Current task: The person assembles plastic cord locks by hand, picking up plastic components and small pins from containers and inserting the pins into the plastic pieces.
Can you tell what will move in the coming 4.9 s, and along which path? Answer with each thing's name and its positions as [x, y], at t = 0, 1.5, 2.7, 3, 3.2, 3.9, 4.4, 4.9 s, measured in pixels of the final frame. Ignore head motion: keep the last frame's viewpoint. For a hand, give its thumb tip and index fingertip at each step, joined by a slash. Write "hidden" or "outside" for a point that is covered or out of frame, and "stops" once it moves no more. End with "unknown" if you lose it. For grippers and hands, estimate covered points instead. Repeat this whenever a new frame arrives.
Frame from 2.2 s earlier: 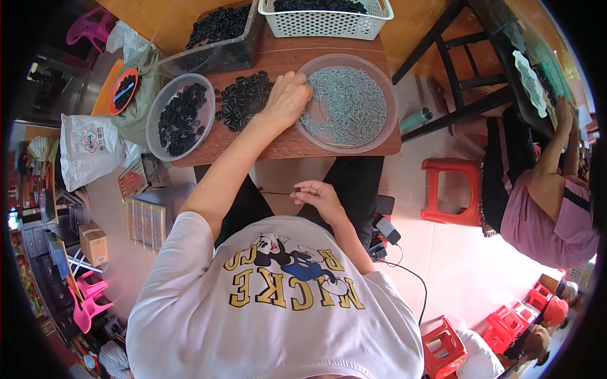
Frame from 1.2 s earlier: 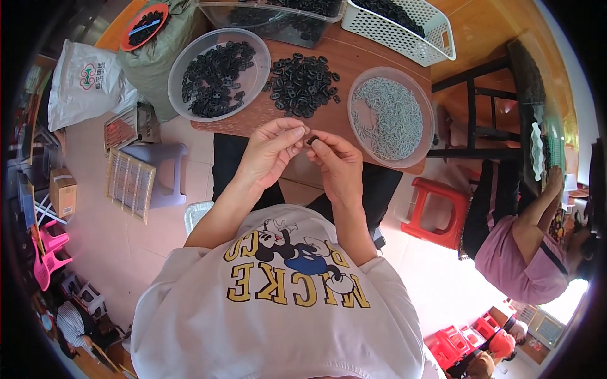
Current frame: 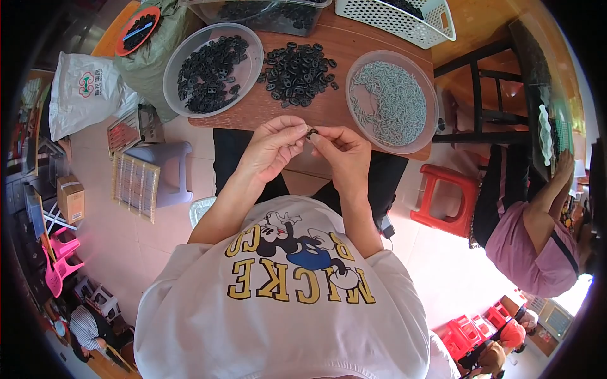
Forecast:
left hand: [298, 127]/[299, 122] [294, 94]/[300, 85] [306, 123]/[313, 111] [307, 124]/[313, 111] [308, 126]/[313, 112] [311, 132]/[314, 117] [311, 135]/[314, 119] [310, 139]/[314, 118]
right hand: [315, 138]/[316, 130] [323, 141]/[324, 136] [325, 131]/[325, 127] [327, 132]/[327, 129] [327, 133]/[325, 130] [325, 136]/[324, 132] stops

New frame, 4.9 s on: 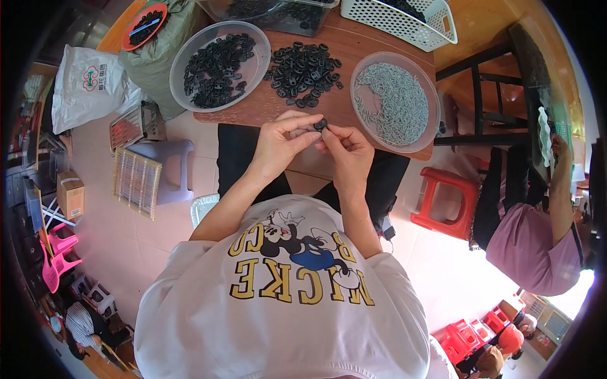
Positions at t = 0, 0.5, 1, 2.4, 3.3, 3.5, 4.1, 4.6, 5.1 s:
small black plastic cord lock insert: hidden hidden hidden hidden hidden hidden hidden [338, 117] [348, 135]
left hand: [315, 136]/[320, 115] [311, 133]/[319, 118] [311, 136]/[316, 123] [310, 140]/[316, 126] [392, 21]/[396, 9] [333, 73]/[333, 69] [337, 85]/[340, 81] [329, 108]/[333, 108] [340, 136]/[342, 128]
right hand: [327, 132]/[327, 128] [322, 139]/[328, 116] [322, 139]/[325, 120] [321, 140]/[322, 127] [324, 156]/[323, 145] [317, 155]/[316, 144] [312, 160]/[310, 152] [340, 136]/[341, 126] [347, 143]/[350, 139]

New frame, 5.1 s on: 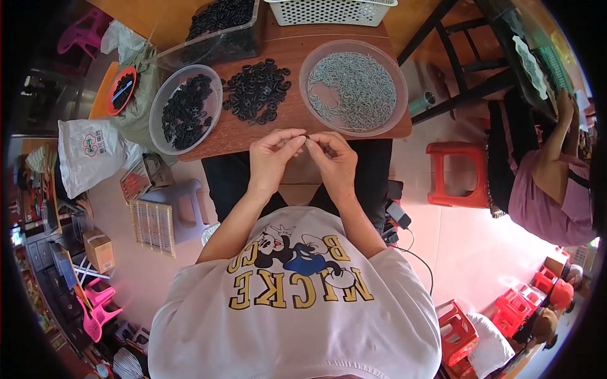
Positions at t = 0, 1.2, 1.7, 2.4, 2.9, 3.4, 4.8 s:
small black plastic cord lock insert: [307, 136] [350, 149] [347, 149] [346, 150] [344, 150] [338, 136] [300, 143]
tiny silver metal pin: hidden hidden hidden hidden hidden [324, 119] [297, 143]
left hand: [299, 140]/[300, 132] [326, 105]/[328, 102] [323, 100]/[326, 97] [329, 113]/[331, 109] [332, 114]/[334, 111] [314, 121]/[320, 116] [290, 145]/[293, 138]
right hand: [309, 144]/[311, 139] [352, 152]/[353, 148] [349, 152]/[350, 148] [348, 153]/[349, 149] [347, 153]/[347, 149] [341, 142]/[342, 132] [302, 151]/[304, 144]

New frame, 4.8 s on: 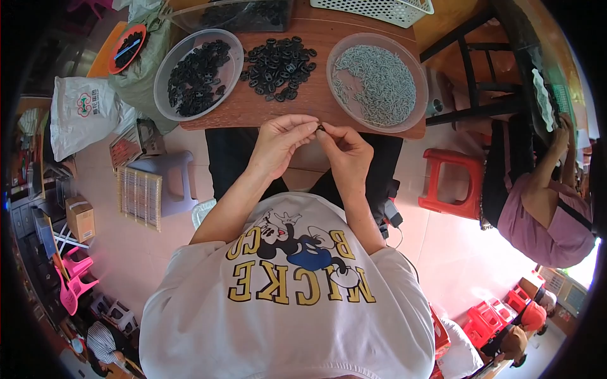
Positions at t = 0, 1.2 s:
left hand: [311, 127]/[314, 120] [297, 87]/[298, 77]

